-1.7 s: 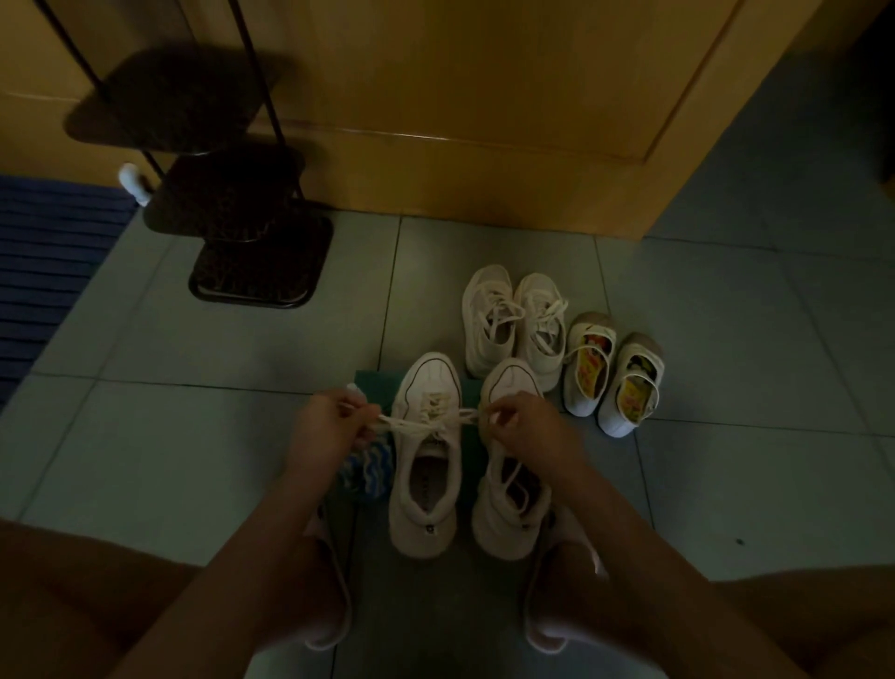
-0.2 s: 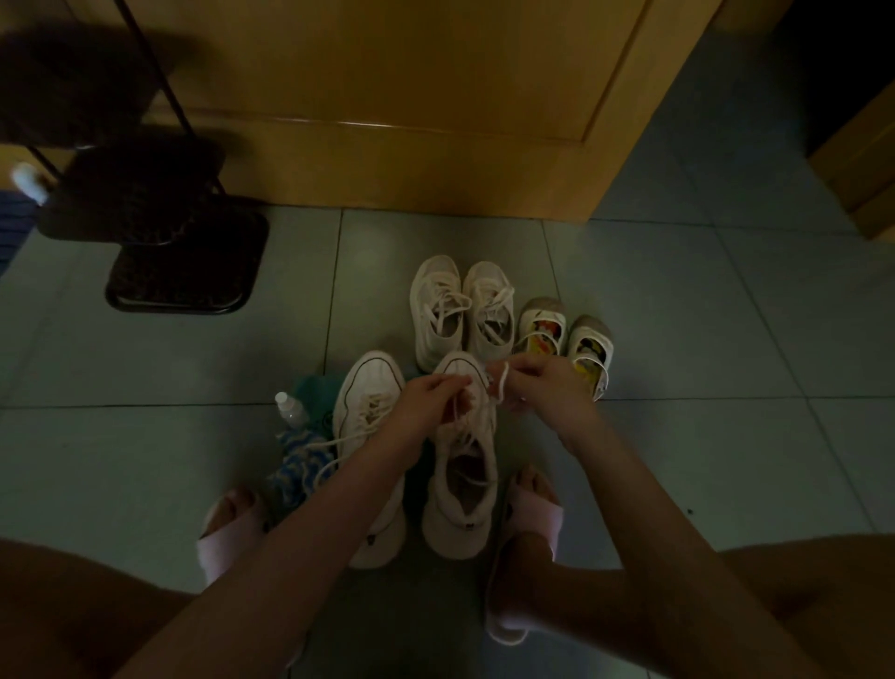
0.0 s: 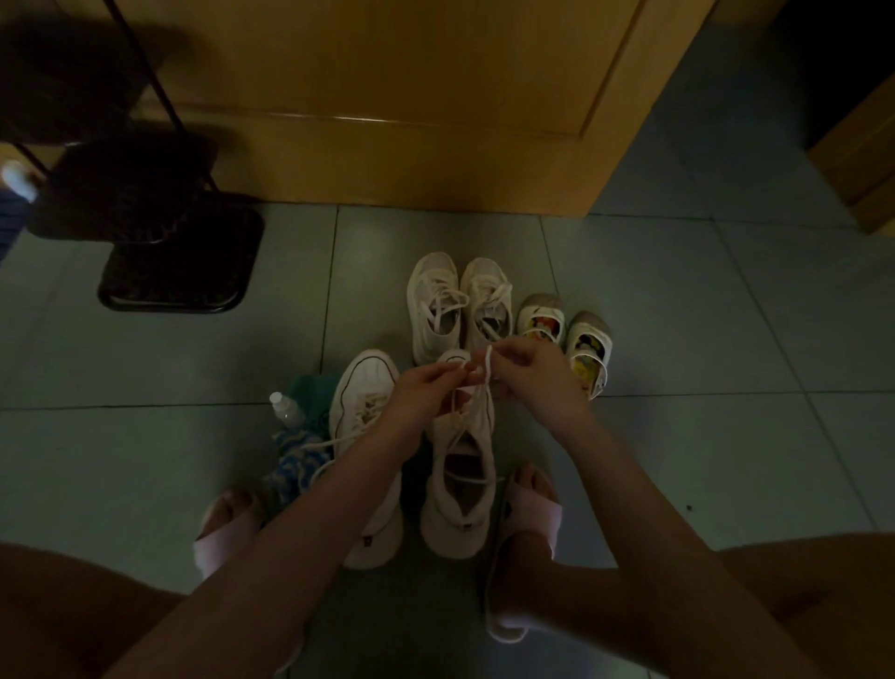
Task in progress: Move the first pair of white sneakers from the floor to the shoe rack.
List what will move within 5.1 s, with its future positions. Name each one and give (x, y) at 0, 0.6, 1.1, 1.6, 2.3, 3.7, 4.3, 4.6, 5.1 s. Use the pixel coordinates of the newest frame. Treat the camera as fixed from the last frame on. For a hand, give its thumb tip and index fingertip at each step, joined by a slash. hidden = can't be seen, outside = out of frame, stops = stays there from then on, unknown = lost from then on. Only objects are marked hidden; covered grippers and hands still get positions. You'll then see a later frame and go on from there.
left hand: (463, 368)/(470, 365) (471, 376)/(469, 367) (460, 375)/(460, 367) (458, 383)/(468, 360) (456, 374)/(463, 357) (457, 378)/(458, 365) (454, 380)/(455, 367) (456, 381)/(455, 369) (409, 354)/(415, 352)
right hand: (482, 349)/(474, 356) (481, 335)/(476, 321) (472, 385)/(468, 391) (466, 386)/(455, 371) (475, 379)/(470, 373) (506, 332)/(496, 329) (465, 388)/(449, 369) (471, 395)/(454, 383) (508, 409)/(502, 409)

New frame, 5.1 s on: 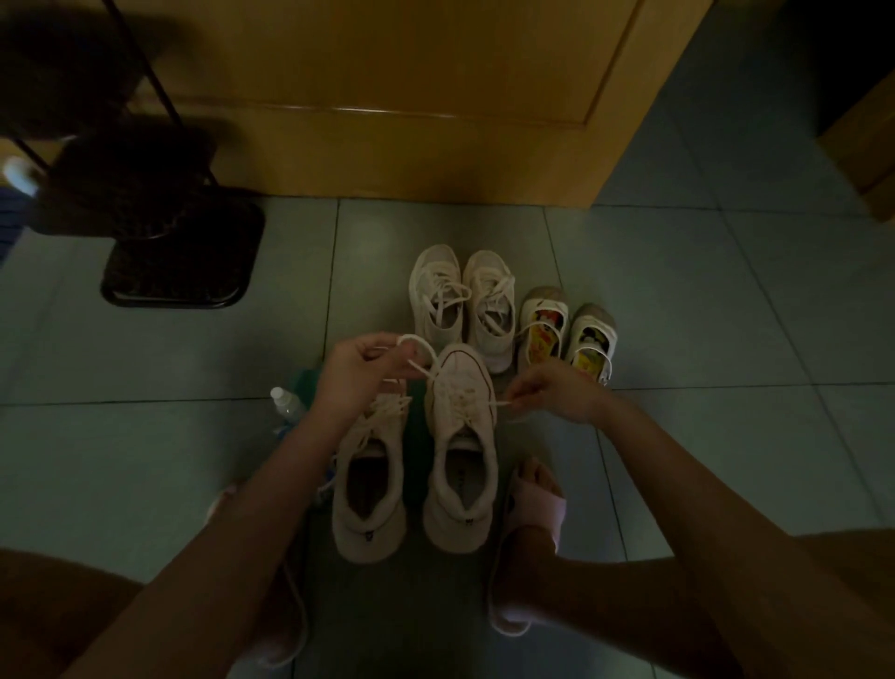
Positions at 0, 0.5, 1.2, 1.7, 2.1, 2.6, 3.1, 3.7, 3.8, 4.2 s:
left hand: (410, 348)/(416, 346) (378, 357)/(380, 367) (437, 408)/(437, 408) (446, 371)/(465, 396) (470, 387)/(482, 402) (473, 378)/(484, 400) (468, 382)/(476, 383) (461, 404)/(466, 393) (463, 400)/(463, 388) (469, 398)/(471, 388)
right hand: (510, 403)/(504, 403) (522, 419)/(504, 412) (518, 425)/(512, 421) (507, 405)/(512, 413) (475, 375)/(479, 383) (476, 381)/(469, 378) (483, 384)/(486, 387) (475, 408)/(467, 401) (470, 412)/(465, 406) (477, 402)/(474, 401)

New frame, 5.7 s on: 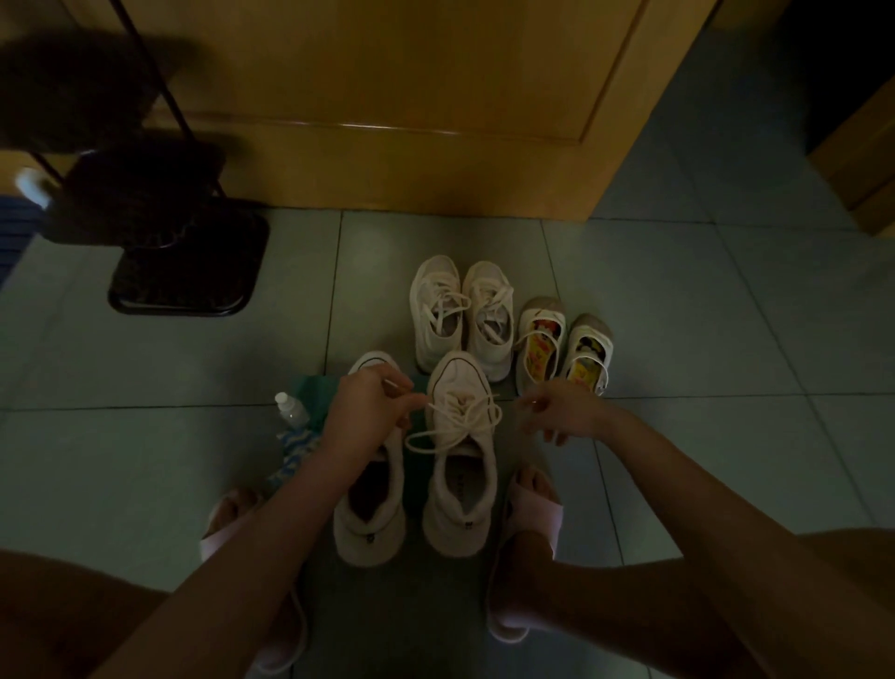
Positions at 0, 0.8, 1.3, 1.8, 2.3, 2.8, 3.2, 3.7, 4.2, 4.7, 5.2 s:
white sneaker with black trim: (371, 462) (357, 462) (356, 456) (304, 371) outside outside outside outside outside outside outside
white sneaker with black trim: (460, 454) (457, 446) (453, 446) (441, 366) (158, 144) outside outside outside outside outside outside
left hand: (422, 398)/(412, 392) (418, 472)/(342, 417) (397, 471)/(351, 423) (367, 381)/(312, 324) outside outside outside outside outside outside outside
right hand: (522, 420)/(512, 415) (416, 472)/(488, 424) (438, 464)/(479, 425) (421, 379)/(473, 336) (67, 120)/(158, 64) outside outside outside outside outside outside

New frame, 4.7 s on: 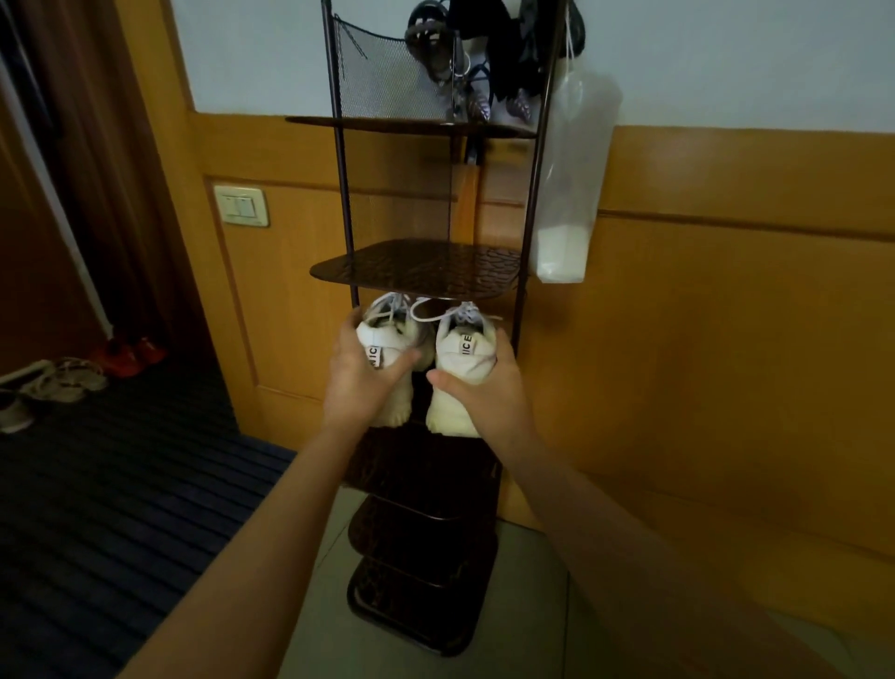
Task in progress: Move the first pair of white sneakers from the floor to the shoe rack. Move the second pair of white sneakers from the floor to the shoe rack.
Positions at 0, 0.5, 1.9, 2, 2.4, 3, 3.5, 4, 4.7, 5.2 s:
white sneaker with black trim: (390, 357) (389, 344) (429, 400) stops
white sneaker with black trim: (461, 368) (452, 352) (406, 316) stops
left hand: (420, 350)/(357, 308) (412, 353)/(364, 314) outside outside outside outside outside outside outside outside
right hand: (413, 371)/(481, 321) (417, 371)/(486, 317) outside outside outside outside outside outside outside outside

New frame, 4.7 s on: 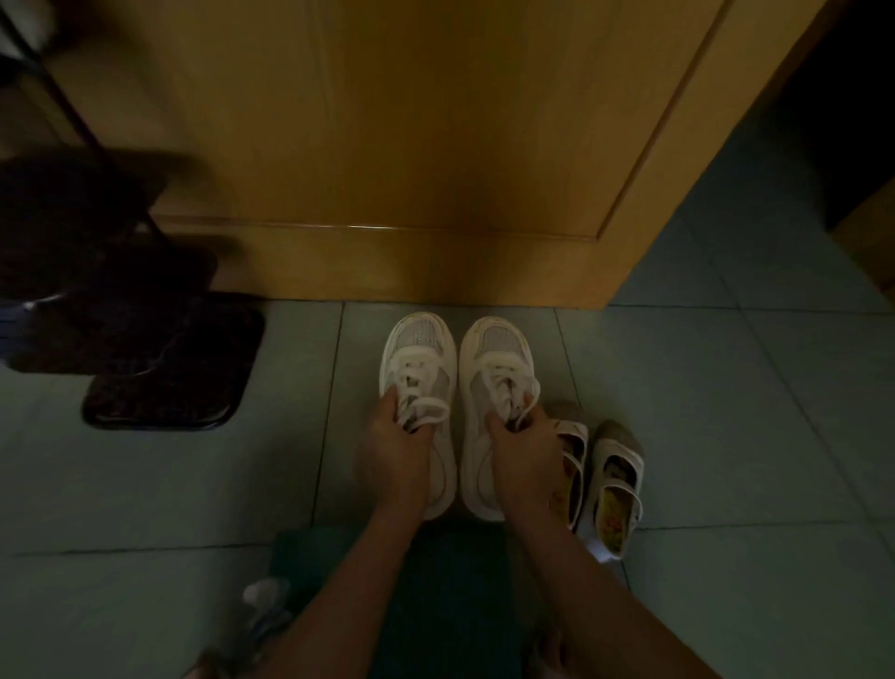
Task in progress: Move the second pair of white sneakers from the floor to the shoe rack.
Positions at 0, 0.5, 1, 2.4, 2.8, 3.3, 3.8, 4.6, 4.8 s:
white sneaker with mesh toe: (418, 414) (380, 611) (381, 638) stops
white sneaker with mesh toe: (496, 417) (476, 611) (475, 632) (491, 626) stops
blue and white striped cloth: (270, 630) (270, 630) (270, 630) (258, 564) (290, 405) (295, 433) (303, 475) (311, 479) (313, 478)
small clear spray bottle: (266, 594) (266, 594) (266, 594) (293, 486) (387, 416) (408, 455) (379, 480) (424, 476) (423, 476)
left hand: (432, 413)/(404, 387) (389, 622)/(351, 581) (408, 652)/(356, 609) (223, 589)/(228, 596) (268, 407)/(254, 402) (276, 427)/(270, 436) (287, 463)/(286, 466) (297, 466)/(298, 464) (301, 464)/(301, 462)
right hand: (491, 409)/(504, 403) (471, 609)/(488, 578) (436, 658)/(493, 607) (288, 481)/(286, 476) (363, 392)/(351, 414) (357, 431)/(390, 468) (345, 481)/(371, 509) (396, 469)/(436, 495) (394, 469)/(433, 485)

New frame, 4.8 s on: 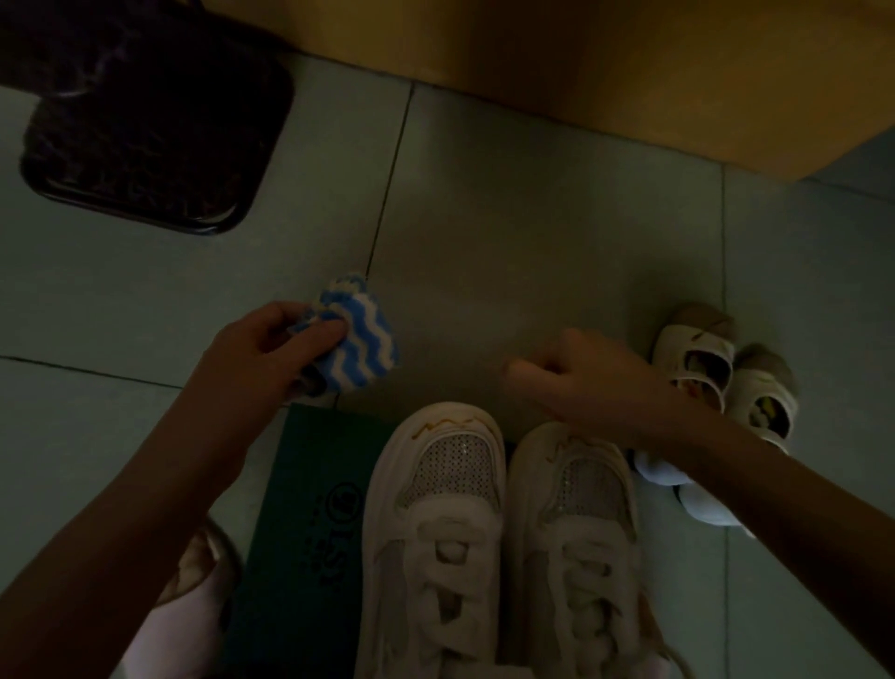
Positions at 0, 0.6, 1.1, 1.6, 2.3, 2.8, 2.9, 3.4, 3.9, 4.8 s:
blue and white striped cloth: (350, 337) (373, 336) (387, 340) (400, 336) (408, 339) (392, 332) (384, 333) (138, 276) (184, 303) (433, 367)
small clear spray bottle: (531, 381) (538, 392) (633, 386) (638, 412) (678, 440) (588, 390) (594, 364) (290, 428) (290, 454) (290, 454)
left hand: (339, 319)/(338, 314) (362, 322)/(362, 315) (375, 321)/(370, 314) (384, 317)/(384, 311) (388, 315)/(385, 321) (371, 314)/(374, 314) (361, 311)/(364, 309) (113, 260)/(137, 268) (176, 282)/(176, 288) (441, 536)/(391, 500)
right hand: (491, 361)/(555, 401) (500, 377)/(568, 417) (588, 353)/(654, 416) (596, 377)/(655, 430) (631, 393)/(680, 466) (543, 379)/(620, 403) (539, 328)/(603, 385) (282, 458)/(256, 416) (288, 489)/(250, 396) (426, 362)/(389, 339)

